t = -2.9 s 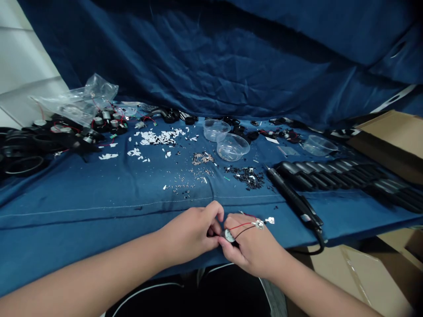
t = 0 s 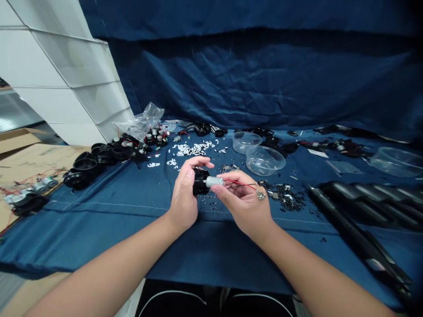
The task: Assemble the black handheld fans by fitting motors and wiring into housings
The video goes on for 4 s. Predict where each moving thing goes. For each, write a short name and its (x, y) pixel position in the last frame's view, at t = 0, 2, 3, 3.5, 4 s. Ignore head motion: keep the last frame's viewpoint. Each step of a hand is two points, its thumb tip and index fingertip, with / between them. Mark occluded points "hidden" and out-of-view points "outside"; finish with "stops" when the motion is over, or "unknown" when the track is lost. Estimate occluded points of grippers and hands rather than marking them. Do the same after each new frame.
small silver motor with red and black wires: (214, 182) (129, 203) hidden hidden hidden
black round fan housing: (200, 181) (126, 208) (217, 243) (214, 238) (210, 233)
black electric screwdriver: (354, 236) (363, 238) (324, 255) (358, 271) (306, 164)
left hand: (191, 169)/(207, 164) (166, 237)/(155, 161) (269, 231)/(280, 212) (278, 238)/(264, 220) (208, 263)/(221, 220)
right hand: (211, 186)/(215, 181) (341, 228)/(352, 213) (315, 262)/(317, 221) (306, 257)/(299, 229) (306, 159)/(312, 147)

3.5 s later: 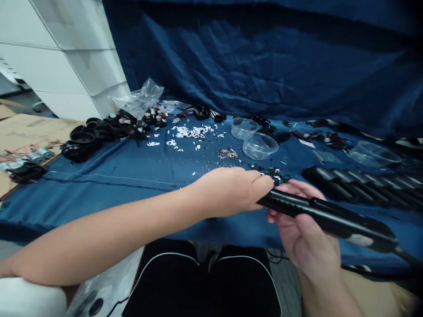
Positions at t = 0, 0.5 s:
black electric screwdriver: (324, 216) (306, 143)
left hand: (267, 203)/(256, 190) (207, 224)/(218, 192)
right hand: (288, 211)/(285, 193) (297, 139)/(303, 129)

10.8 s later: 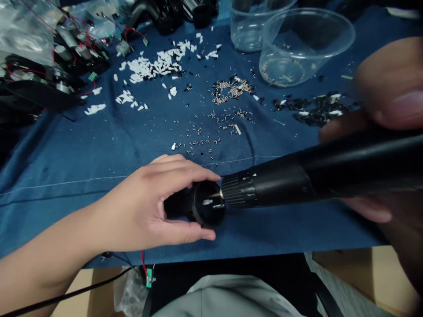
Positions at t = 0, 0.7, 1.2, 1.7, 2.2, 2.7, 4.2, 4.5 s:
small silver motor with red and black wires: hidden hidden (171, 199) (157, 194) (159, 189) (164, 199) (186, 212) (178, 212)
black round fan housing: (200, 203) (201, 201) (176, 188) (161, 179) (159, 187) (162, 194) (187, 211) (185, 210)
left hand: (212, 233)/(219, 186) (213, 231)/(220, 184) (199, 187)/(192, 178) (175, 132)/(188, 171) (173, 138)/(182, 188) (184, 152)/(189, 192) (199, 221)/(211, 191) (206, 226)/(195, 190)

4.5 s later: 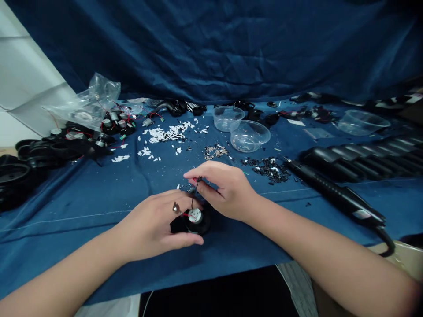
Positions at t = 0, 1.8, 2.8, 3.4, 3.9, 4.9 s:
small silver motor with red and black wires: (195, 216) (174, 201) (171, 206) (171, 206) hidden hidden
black round fan housing: (193, 223) (174, 206) (171, 212) hidden hidden hidden
tiny black plastic clip: hidden (257, 169) (227, 181) (193, 222) (194, 219) (195, 206)
left hand: (203, 241)/(195, 216) (180, 217)/(169, 202) (175, 269)/(144, 255) (198, 228)/(204, 233) (199, 228)/(203, 226) (181, 207)/(176, 217)
right hand: (196, 179)/(183, 180) (264, 171)/(264, 174) (226, 187)/(230, 185) (193, 224)/(195, 224) (195, 219)/(191, 220) (196, 210)/(191, 208)

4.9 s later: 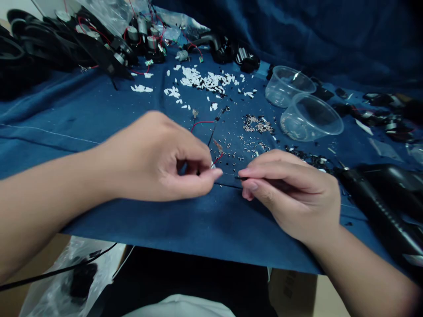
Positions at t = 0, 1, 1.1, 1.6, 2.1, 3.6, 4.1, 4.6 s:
small silver motor with red and black wires: hidden (206, 161) (205, 161) (205, 161) (205, 161) (201, 218) (206, 197) (210, 195)
black round fan housing: hidden (196, 167) (195, 167) (195, 167) (196, 167) (196, 235) (198, 200) (200, 198)
tiny black plastic clip: (241, 178) (209, 174) (208, 174) (207, 175) (206, 178) hidden hidden hidden
left hand: (221, 172)/(204, 181) (195, 180)/(208, 158) (195, 177)/(207, 161) (196, 181)/(208, 160) (197, 179)/(206, 161) (177, 249)/(228, 224) (186, 195)/(214, 208) (204, 194)/(208, 184)
right hand: (239, 183)/(236, 178) (211, 175)/(207, 174) (211, 177)/(207, 176) (209, 178)/(207, 177) (211, 178)/(207, 181) (256, 191)/(238, 191) (246, 223)/(229, 220) (219, 208)/(217, 213)

